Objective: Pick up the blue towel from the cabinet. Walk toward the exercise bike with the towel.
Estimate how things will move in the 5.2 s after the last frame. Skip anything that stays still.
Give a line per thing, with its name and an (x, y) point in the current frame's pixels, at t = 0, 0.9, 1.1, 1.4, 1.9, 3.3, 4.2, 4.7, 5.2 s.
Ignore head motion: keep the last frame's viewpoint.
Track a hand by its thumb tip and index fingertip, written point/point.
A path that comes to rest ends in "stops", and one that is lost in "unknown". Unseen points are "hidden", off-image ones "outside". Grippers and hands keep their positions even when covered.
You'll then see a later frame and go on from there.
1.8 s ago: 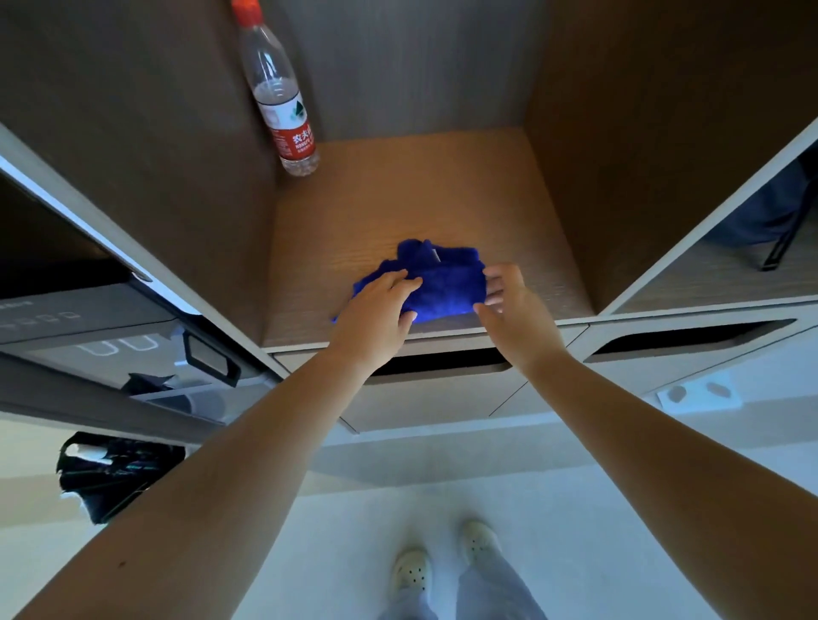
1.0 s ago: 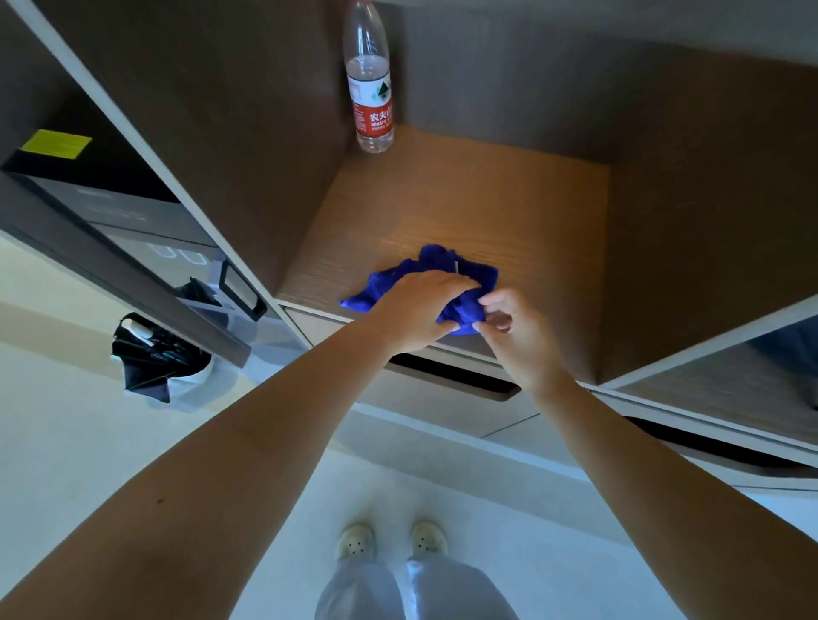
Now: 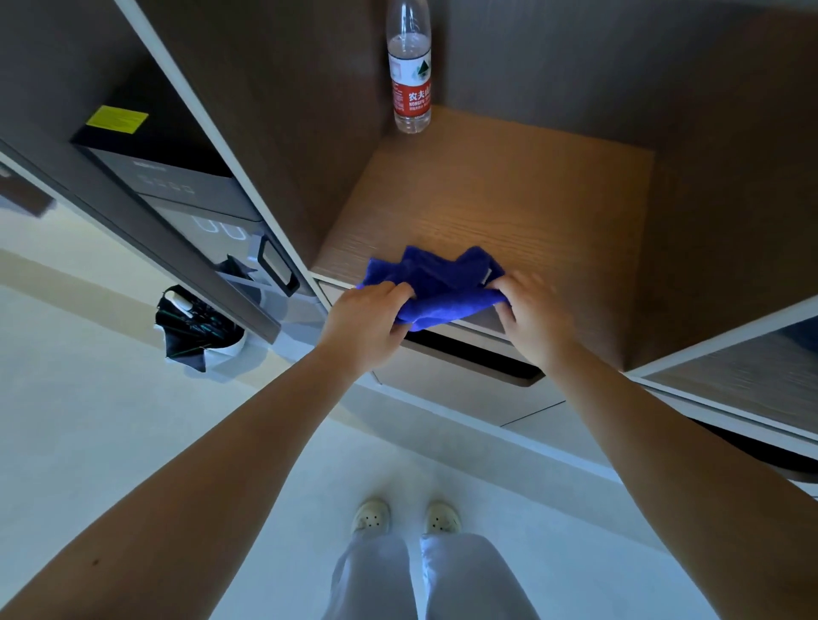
blue towel: (437, 289) (173, 397) outside outside hidden hidden hidden hidden hidden
left hand: (399, 316)/(403, 308) (92, 423)/(93, 385) outside outside unknown
right hand: (502, 299)/(490, 292) (268, 343)/(247, 333) (103, 429)/(76, 415) outside outside unknown

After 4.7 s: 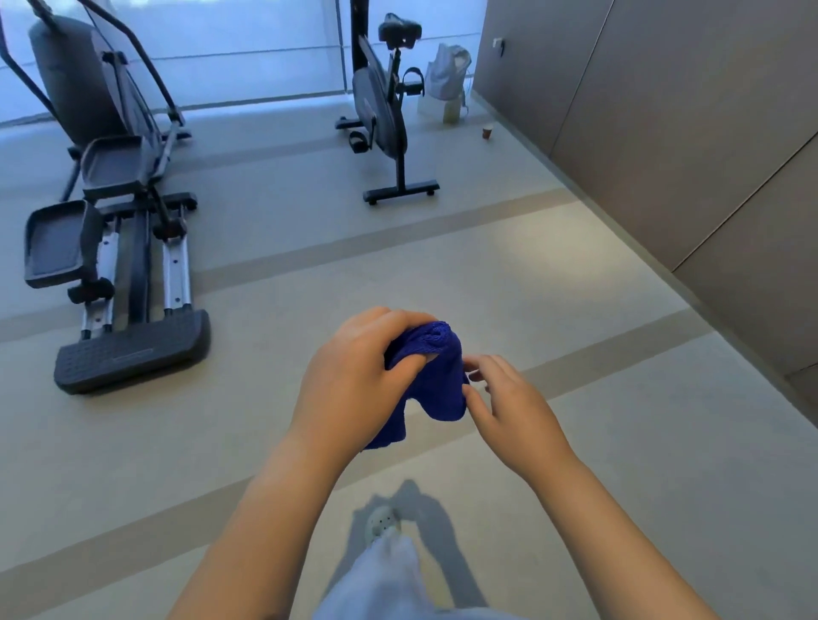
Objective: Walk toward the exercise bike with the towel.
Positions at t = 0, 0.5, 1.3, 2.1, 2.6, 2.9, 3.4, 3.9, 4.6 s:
blue towel: (428, 376) (424, 200) (456, 79) (428, 8) outside outside outside outside outside
left hand: (421, 348)/(442, 327) (422, 180)/(436, 167) (452, 65)/(460, 55) (427, 4)/outside outside outside outside outside outside
right hand: (467, 384)/(453, 366) (453, 239)/(444, 230) (471, 120)/(462, 116) (443, 41)/(436, 37) (460, 10)/(455, 4) (455, 4)/outside outside outside outside

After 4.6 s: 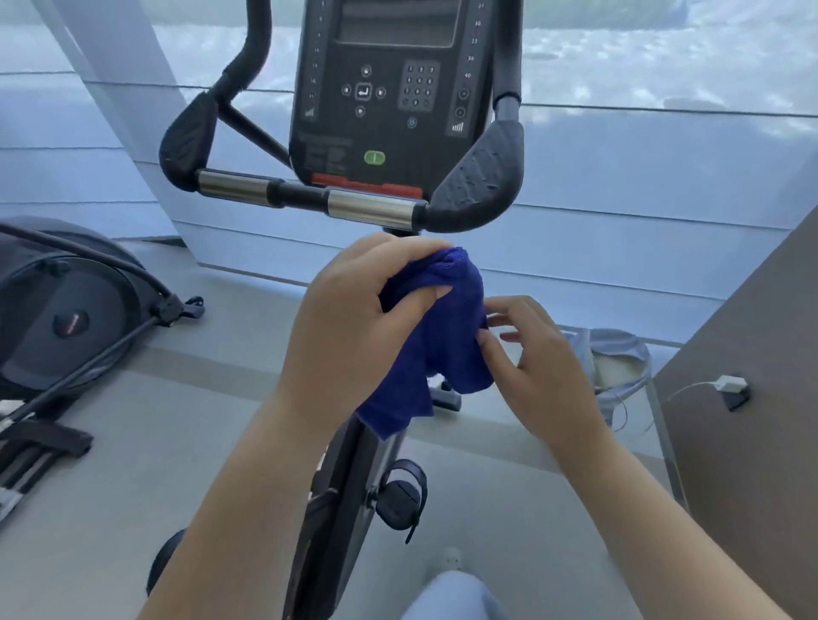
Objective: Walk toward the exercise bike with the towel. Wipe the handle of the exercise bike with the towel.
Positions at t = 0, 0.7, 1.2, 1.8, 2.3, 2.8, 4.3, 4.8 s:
blue towel: (432, 335) (432, 174) (452, 191) (452, 196) (450, 196) (441, 205) (486, 143) (466, 163)
left hand: (425, 287)/(452, 248) (425, 101)/(439, 77) (434, 123)/(438, 114) (399, 140)/(407, 141) (377, 166)/(374, 202) (372, 173)/(370, 207) (413, 191)/(378, 210) (411, 184)/(377, 209)
right hand: (484, 333)/(472, 314) (484, 178)/(481, 175) (517, 158)/(511, 155) (410, 170)/(433, 146) (417, 199)/(432, 182) (448, 175)/(436, 170) (499, 127)/(478, 122) (477, 165)/(466, 144)

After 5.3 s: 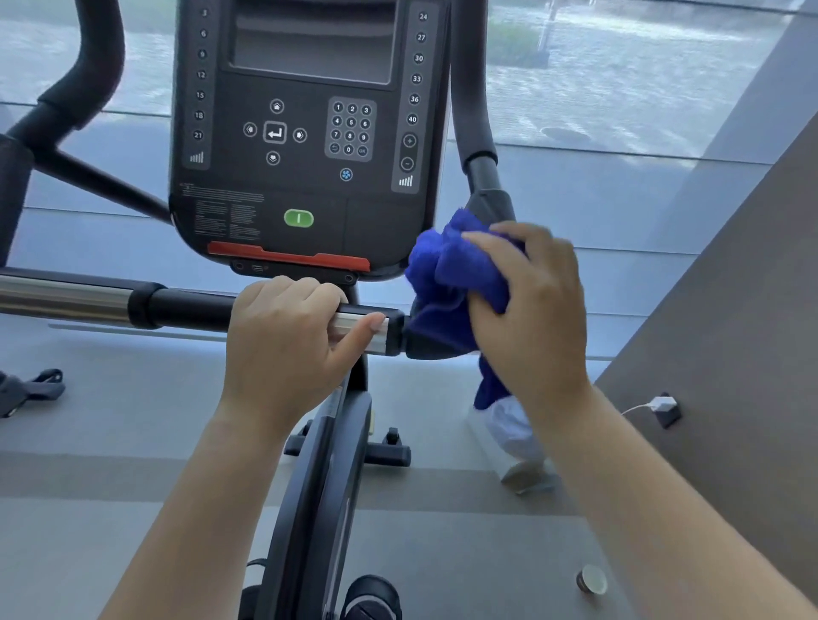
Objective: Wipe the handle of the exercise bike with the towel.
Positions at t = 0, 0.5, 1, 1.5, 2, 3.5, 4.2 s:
blue towel: (460, 284) (455, 204) (453, 239) (427, 312) (453, 311) (496, 226) (482, 217)
left hand: (372, 301)/(328, 317) (371, 298)/(326, 319) (370, 296)/(328, 316) (322, 291)/(325, 313) (333, 285)/(321, 318) (352, 271)/(330, 320) (356, 274)/(330, 322)
right hand: (486, 285)/(466, 237) (452, 194)/(438, 179) (388, 230)/(430, 228) (398, 324)/(420, 300) (438, 329)/(467, 283) (502, 190)/(493, 170) (484, 175)/(475, 166)

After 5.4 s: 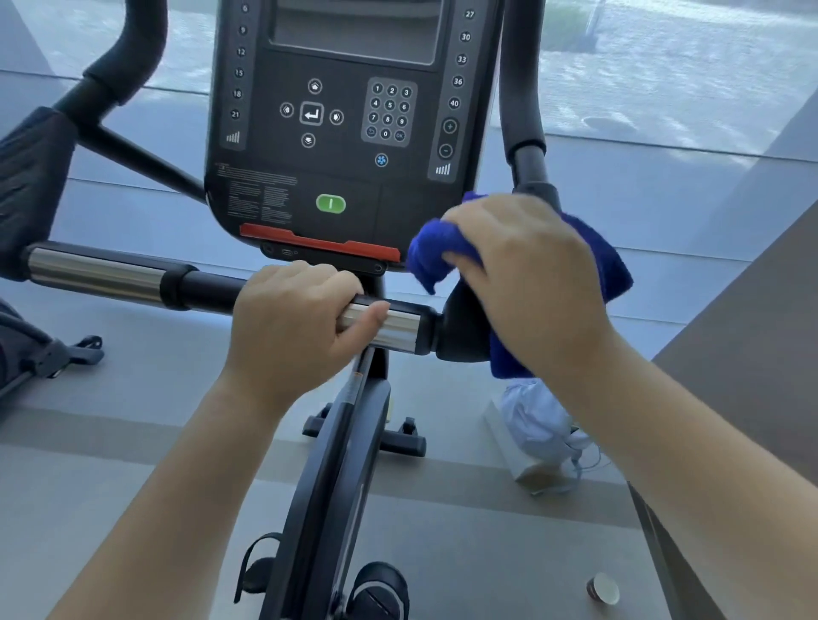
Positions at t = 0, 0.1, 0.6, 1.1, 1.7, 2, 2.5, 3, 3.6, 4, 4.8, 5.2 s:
blue towel: (492, 266) (492, 287) (525, 159) (504, 224) (495, 285) (483, 264) (478, 296) (495, 237) (564, 236) (539, 245) (18, 253) (28, 229)
left hand: (372, 283)/(336, 308) (341, 267)/(313, 309) (329, 265)/(309, 313) (324, 266)/(310, 314) (320, 266)/(312, 311) (322, 266)/(310, 311) (318, 268)/(310, 309) (330, 265)/(322, 305) (562, 247)/(538, 186) (518, 240)/(511, 197) outside outside
right hand: (481, 257)/(463, 253) (458, 284)/(447, 290) (530, 90)/(553, 93) (483, 195)/(494, 208) (450, 284)/(418, 264) (455, 218)/(472, 224) (478, 268)/(506, 276) (468, 206)/(478, 200) (576, 254)/(584, 196) (567, 251)/(562, 200) (147, 314)/(161, 194) (168, 300)/(194, 276)

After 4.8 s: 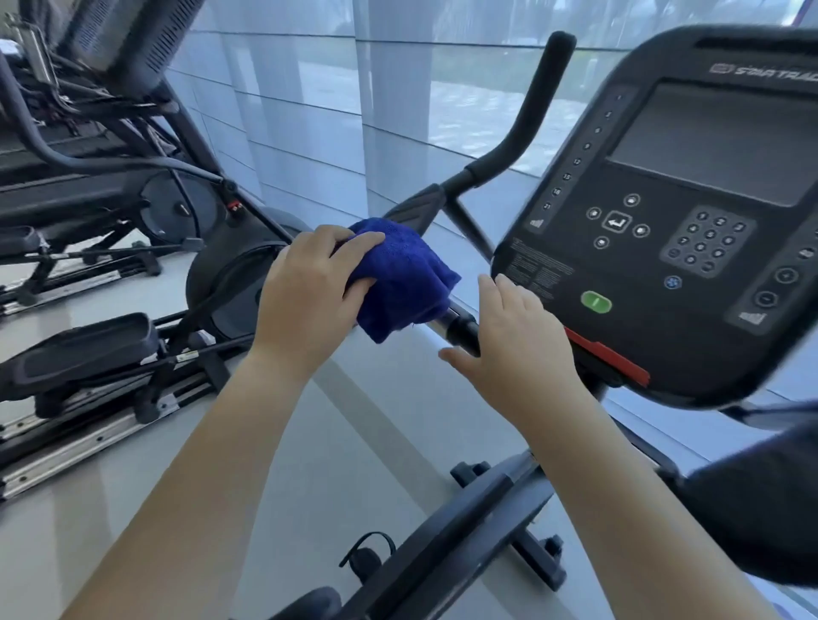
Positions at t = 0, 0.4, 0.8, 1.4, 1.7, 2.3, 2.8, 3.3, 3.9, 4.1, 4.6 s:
blue towel: (399, 279) (398, 257) (401, 260) (397, 253) (394, 251) (399, 233) (417, 204) (406, 219) (388, 259) (394, 247) (410, 213)
left hand: (360, 271)/(368, 234) (376, 254)/(374, 224) (388, 249)/(381, 227) (381, 241)/(384, 214) (422, 247)/(393, 206) (429, 206)/(402, 192) (445, 167)/(424, 176) (403, 210)/(396, 202) (391, 244)/(377, 233) (391, 221)/(373, 223) (414, 184)/(395, 185)
right hand: (437, 341)/(482, 267) (445, 332)/(468, 324) (419, 318)/(448, 307) (416, 310)/(436, 301) (415, 309)/(438, 303) (414, 307)/(435, 294) (413, 306)/(435, 291) (414, 306)/(438, 299) stops

